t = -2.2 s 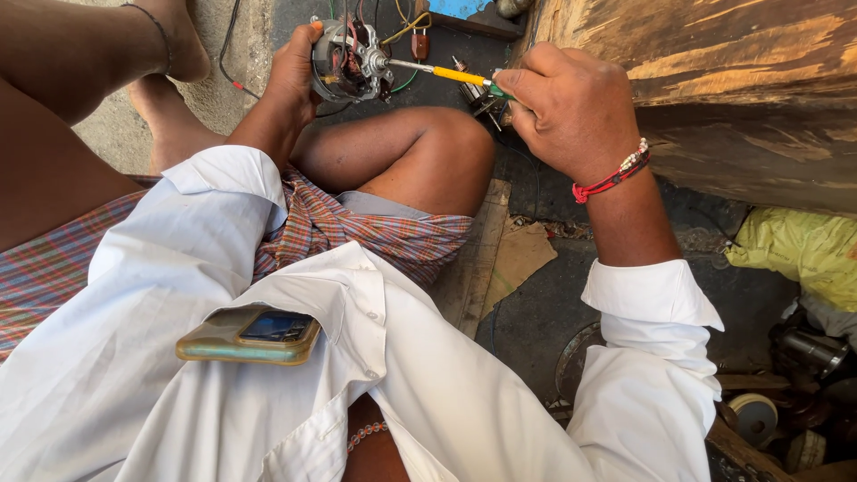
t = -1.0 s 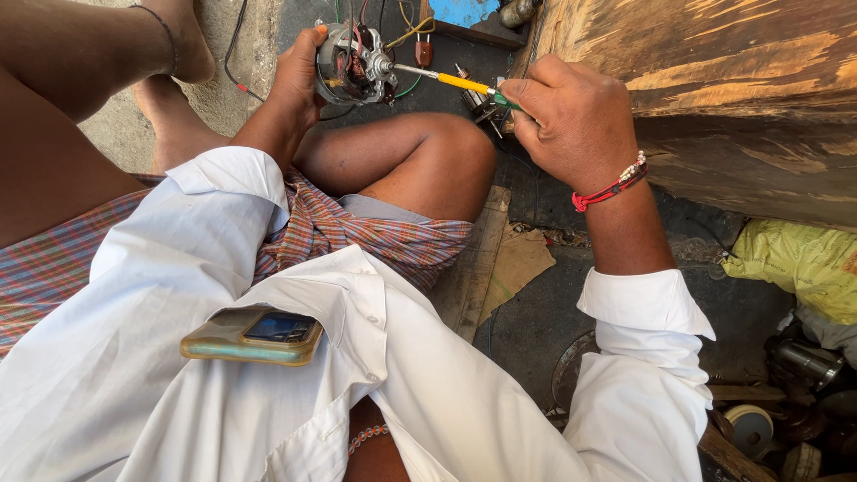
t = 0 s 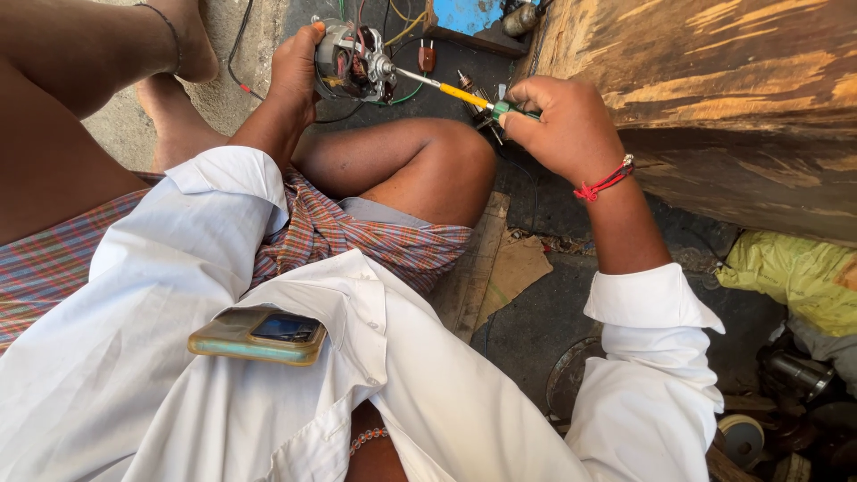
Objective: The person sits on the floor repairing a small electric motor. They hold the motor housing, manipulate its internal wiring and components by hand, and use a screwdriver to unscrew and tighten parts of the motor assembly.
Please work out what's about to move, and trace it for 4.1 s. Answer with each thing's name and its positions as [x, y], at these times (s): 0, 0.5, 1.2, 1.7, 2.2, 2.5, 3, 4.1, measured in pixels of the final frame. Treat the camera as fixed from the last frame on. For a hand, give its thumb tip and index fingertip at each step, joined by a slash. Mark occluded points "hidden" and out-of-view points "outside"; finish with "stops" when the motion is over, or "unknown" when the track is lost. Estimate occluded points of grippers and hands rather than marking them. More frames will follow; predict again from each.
yellow and green screwdriver: [479, 102] [479, 96] [475, 93] [474, 94] [470, 88] [481, 79] [542, 136] [511, 181]
left hand: [316, 30]/[330, 36] [320, 27]/[331, 36] [321, 27]/[334, 35] [324, 27]/[337, 36] [320, 25]/[334, 34] [325, 27]/[339, 38] [316, 25]/[329, 35] [333, 22]/[348, 33]
right hand: [502, 120]/[510, 97] [501, 119]/[522, 103] [491, 118]/[521, 106] [493, 119]/[522, 94] [488, 118]/[515, 78] [500, 100]/[529, 79] [558, 171]/[579, 158] [403, 66]/[407, 49]

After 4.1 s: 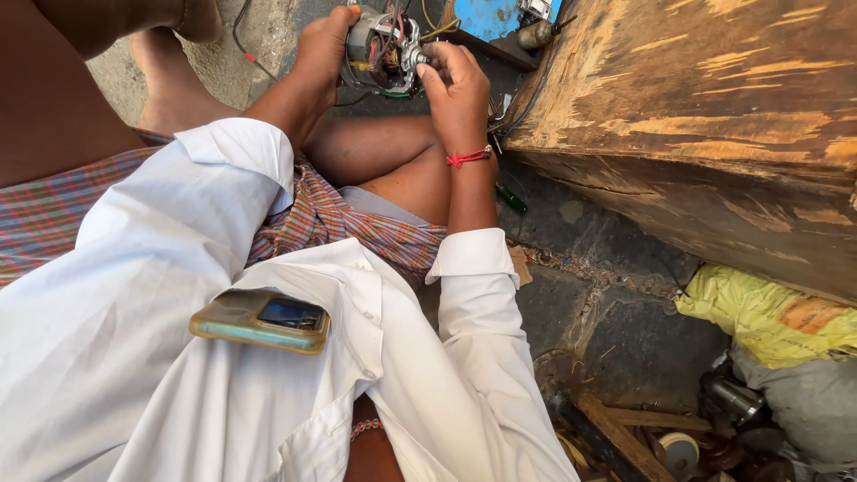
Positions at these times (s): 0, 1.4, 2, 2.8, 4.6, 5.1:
small electric motor with wires: [384, 52] [379, 45] [374, 45] [349, 45] [355, 48] [357, 48]
left hand: [353, 9]/[364, 22] [344, 3]/[357, 19] [341, 2]/[350, 12] outside/[328, 7] [324, 6]/[335, 14] [324, 1]/[337, 11]
right hand: [420, 66]/[426, 50] [418, 57]/[423, 50] [414, 53]/[420, 51] outside unknown

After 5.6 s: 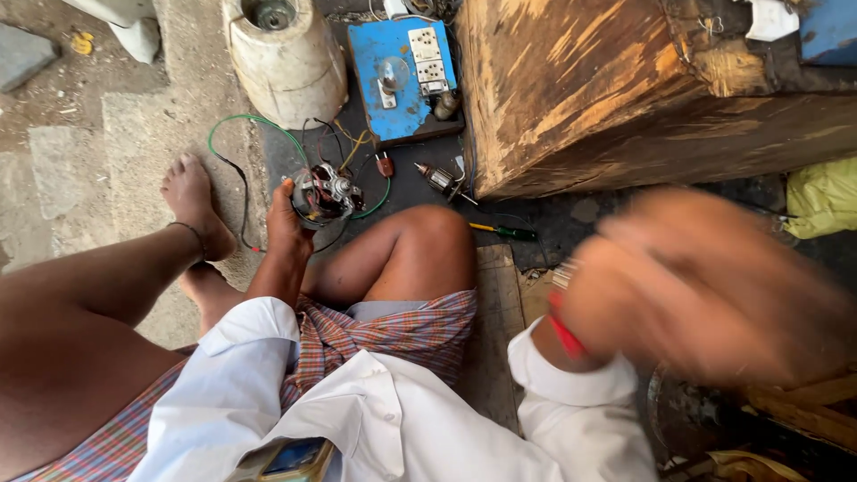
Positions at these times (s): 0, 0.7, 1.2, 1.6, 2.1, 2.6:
right hand: [636, 243]/[666, 220] [356, 188]/[355, 175] [359, 189]/[360, 182] [356, 190]/[359, 179] [354, 197]/[363, 191] [356, 190]/[366, 191]

